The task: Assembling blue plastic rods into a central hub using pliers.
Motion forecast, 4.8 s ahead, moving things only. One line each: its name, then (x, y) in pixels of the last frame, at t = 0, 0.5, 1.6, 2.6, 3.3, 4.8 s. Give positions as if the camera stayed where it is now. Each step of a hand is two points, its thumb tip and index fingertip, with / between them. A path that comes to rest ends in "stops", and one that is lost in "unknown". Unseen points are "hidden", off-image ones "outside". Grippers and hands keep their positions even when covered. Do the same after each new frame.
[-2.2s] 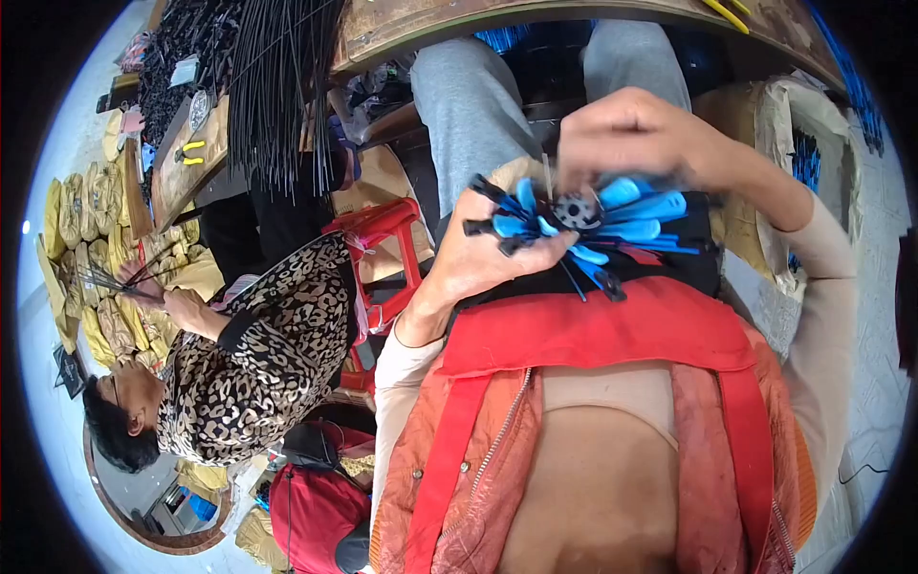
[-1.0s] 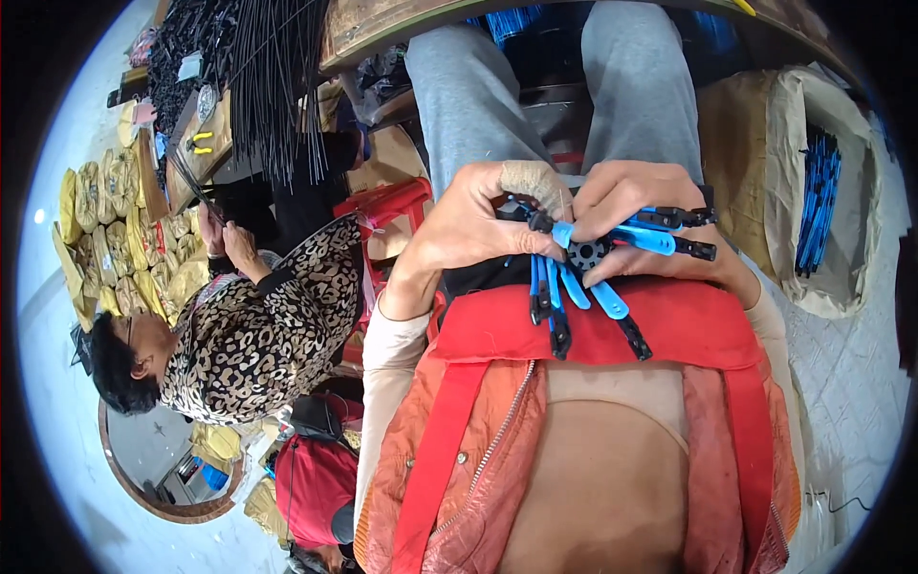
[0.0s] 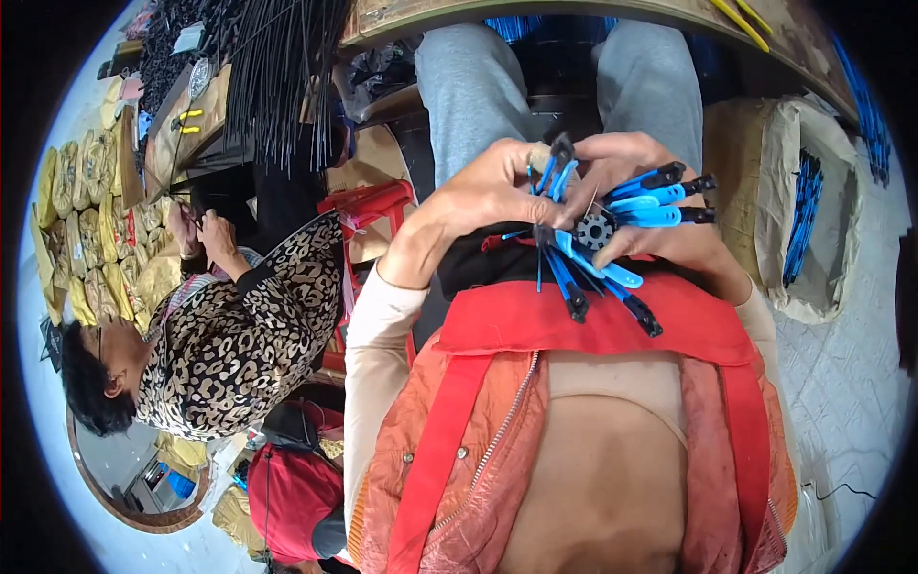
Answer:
blue rod assembly with round gray hub: (595, 232) (575, 139) (577, 139) (567, 160) (522, 141) (530, 150)
yellow-handled pliers: (736, 16) (736, 16) (736, 16) (736, 16) outside (640, 142)
left hand: (560, 227)/(571, 202) (570, 188)/(536, 133) (583, 156)/(562, 126) (583, 172)/(585, 149) (555, 150)/(553, 141) (590, 191)/(569, 113)
right hand: (600, 268)/(573, 170) (578, 131)/(584, 67) (706, 112)/(623, 82) (585, 176)/(588, 175) outside (664, 194)/(663, 116)

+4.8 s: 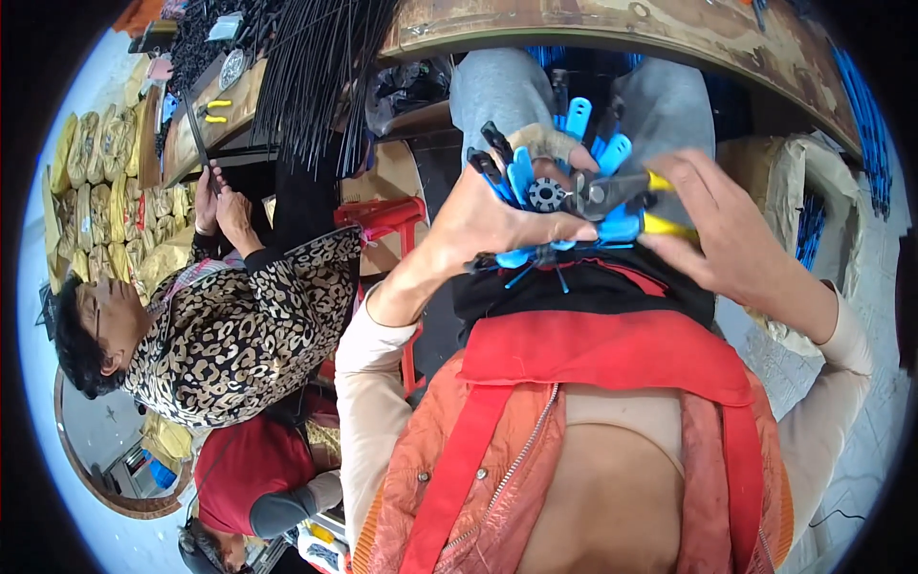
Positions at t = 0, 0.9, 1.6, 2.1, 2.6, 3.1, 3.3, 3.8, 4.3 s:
blue rod assembly with round gray hub: (549, 198) (512, 249) (538, 207) (562, 122) (826, 86) (860, 142) (855, 140) hidden hidden
yellow-handled pliers: (634, 199) (574, 266) (593, 221) (715, 65) (782, 96) stops
left hand: (592, 234)/(582, 171) (543, 284)/(553, 250) (555, 224)/(549, 203) (549, 70)/(541, 68) unknown
right hand: (650, 239)/(655, 178) (588, 305)/(600, 262) (608, 236)/(612, 220) (713, 84)/(731, 69) (811, 184)/(840, 143) (833, 153)/(859, 141) (836, 159)/(861, 147) (775, 258)/(783, 261) (765, 251)/(785, 246)

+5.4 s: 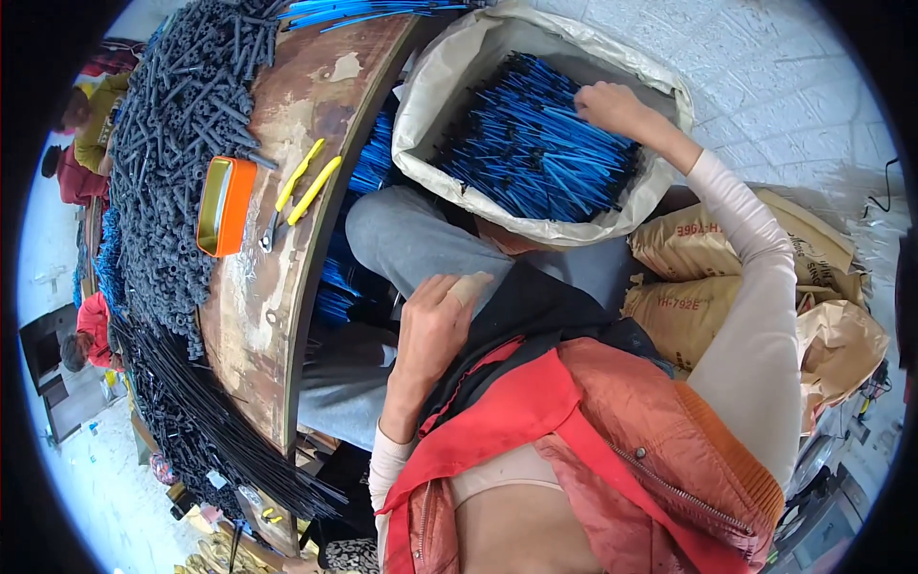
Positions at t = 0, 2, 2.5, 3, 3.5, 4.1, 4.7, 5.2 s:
bunch of blue rods with black tips: (567, 118) (499, 220) (351, 281) (434, 240) (397, 224) (352, 284) (387, 222) (370, 244)
left hand: (475, 293)/(486, 280) (460, 178)/(460, 162) (315, 249)/(318, 229) (404, 206)/(420, 190) (365, 179)/(367, 157) (328, 294)/(325, 272) (374, 180)/(370, 154) (362, 213)/(360, 208)
right hand: (584, 108)/(590, 106) (512, 226)/(534, 224) (535, 101)/(534, 97) (555, 109)/(549, 99) (550, 64)/(538, 53) (543, 114)/(553, 111) (546, 86)/(542, 75) (506, 103)/(507, 103)

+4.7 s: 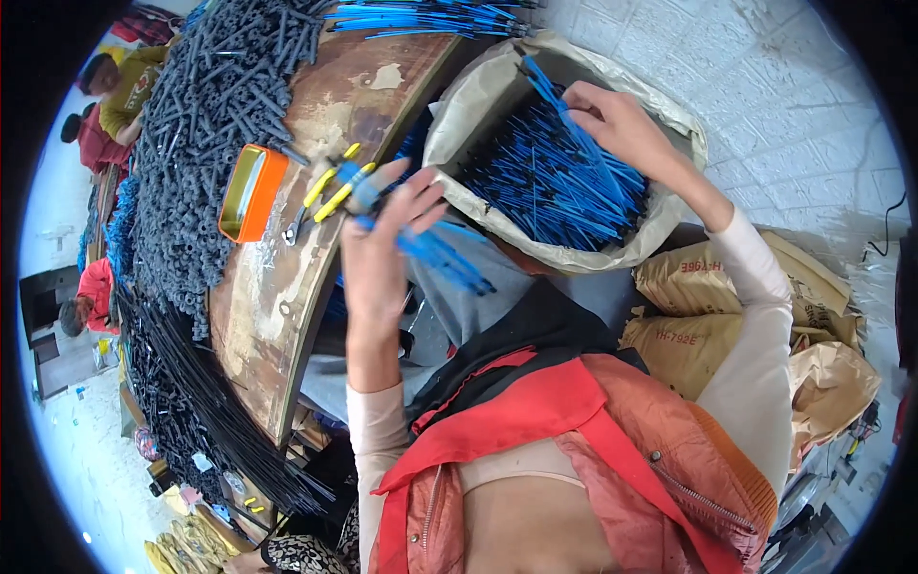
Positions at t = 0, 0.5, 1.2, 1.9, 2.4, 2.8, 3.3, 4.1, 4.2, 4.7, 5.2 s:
bunch of blue rods with black tips: (413, 232) (397, 251) (405, 256) (394, 225) (420, 191) (396, 218) (400, 176) (368, 253) (373, 235) (396, 209) (355, 316)
left hand: (407, 192)/(403, 166) (393, 221)/(391, 216) (418, 238)/(421, 220) (360, 189)/(362, 166) (398, 167)/(396, 149) (369, 176)/(363, 158) (416, 166)/(405, 150) (379, 250)/(379, 239) (374, 218)/(377, 208) (414, 195)/(394, 156) (332, 340)/(324, 301)
right hand: (571, 119)/(568, 109) (532, 131)/(532, 131) (597, 144)/(589, 132) (636, 125)/(622, 106) (497, 199)/(484, 172) (521, 176)/(507, 155) (494, 187)/(474, 158) (597, 132)/(595, 123) (598, 113)/(593, 101) (489, 118)/(455, 99) (572, 137)/(571, 136)

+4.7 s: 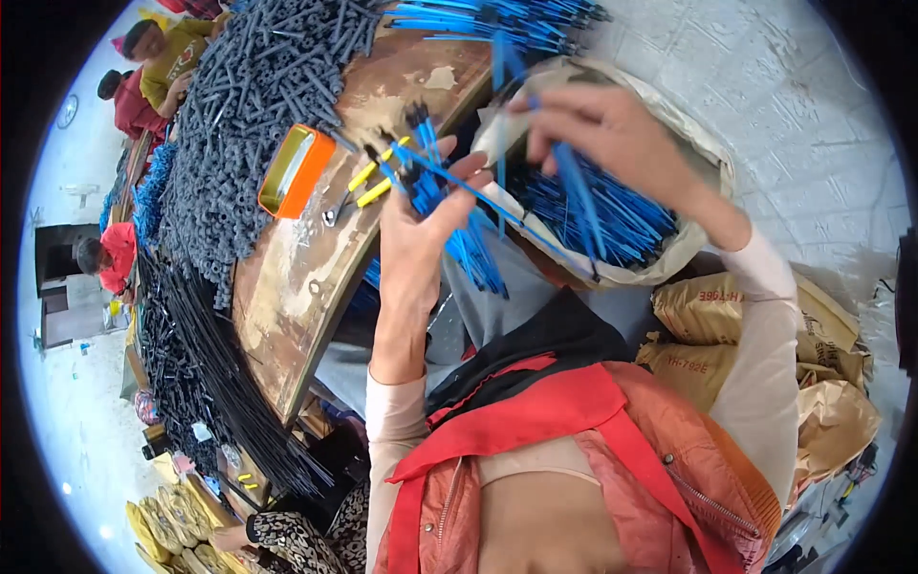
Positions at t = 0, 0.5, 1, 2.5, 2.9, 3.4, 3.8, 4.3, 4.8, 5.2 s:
bunch of blue rods with black tips: (442, 201) (395, 294) (421, 260) (430, 190) (404, 239) (315, 380) (313, 370) (321, 407) (310, 371) (326, 383)
left hand: (462, 189)/(444, 151) (370, 314)/(366, 276) (431, 267)/(428, 240) (461, 165)/(450, 156) (374, 215)/(380, 197) (271, 369)/(265, 349) (292, 359)/(278, 324) (307, 387)/(302, 381) (294, 363)/(284, 350) (331, 373)/(327, 365)
right hand: (539, 125)/(508, 105) (606, 155)/(605, 154) (614, 166)/(604, 158) (511, 186)/(510, 179) (521, 186)/(502, 164) (509, 155)/(505, 150) (373, 225)/(383, 244) (348, 369)/(368, 372) (325, 341)/(346, 346) (310, 274)/(308, 265)

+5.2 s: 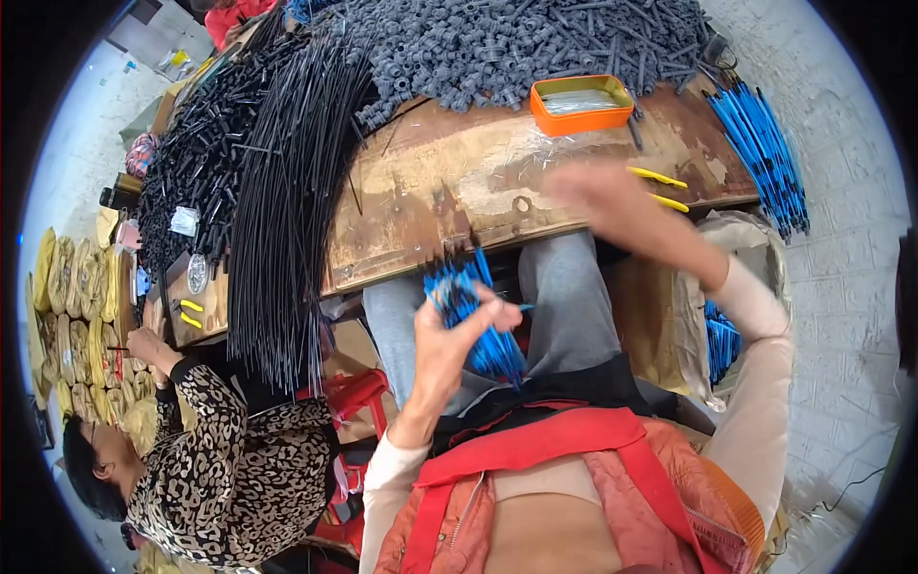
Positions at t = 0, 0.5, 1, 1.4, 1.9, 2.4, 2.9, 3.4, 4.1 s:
bunch of blue rods with black tips: (473, 309) (476, 253) (465, 253) (494, 321) (521, 365) (520, 369) (522, 363) (525, 373) (526, 373)
thin metal wire: hidden hidden (559, 76) (509, 267) (538, 319) (535, 326) (532, 318) (521, 334) (515, 339)
left hand: (495, 305)/(491, 292) (456, 216)/(504, 212) (487, 241)/(491, 214) (511, 302)/(520, 290) (537, 345)/(546, 330) (536, 349)/(546, 336) (538, 344)/(547, 330) (545, 356)/(555, 344) (548, 356)/(557, 341)
right hand: (559, 201)/(553, 190) (578, 90)/(576, 84) (571, 88)/(567, 83) (543, 284)/(519, 262) (568, 331)/(549, 313) (576, 331)/(554, 320) (559, 323)/(549, 314) (570, 339)/(540, 335) (568, 337)/(544, 330)

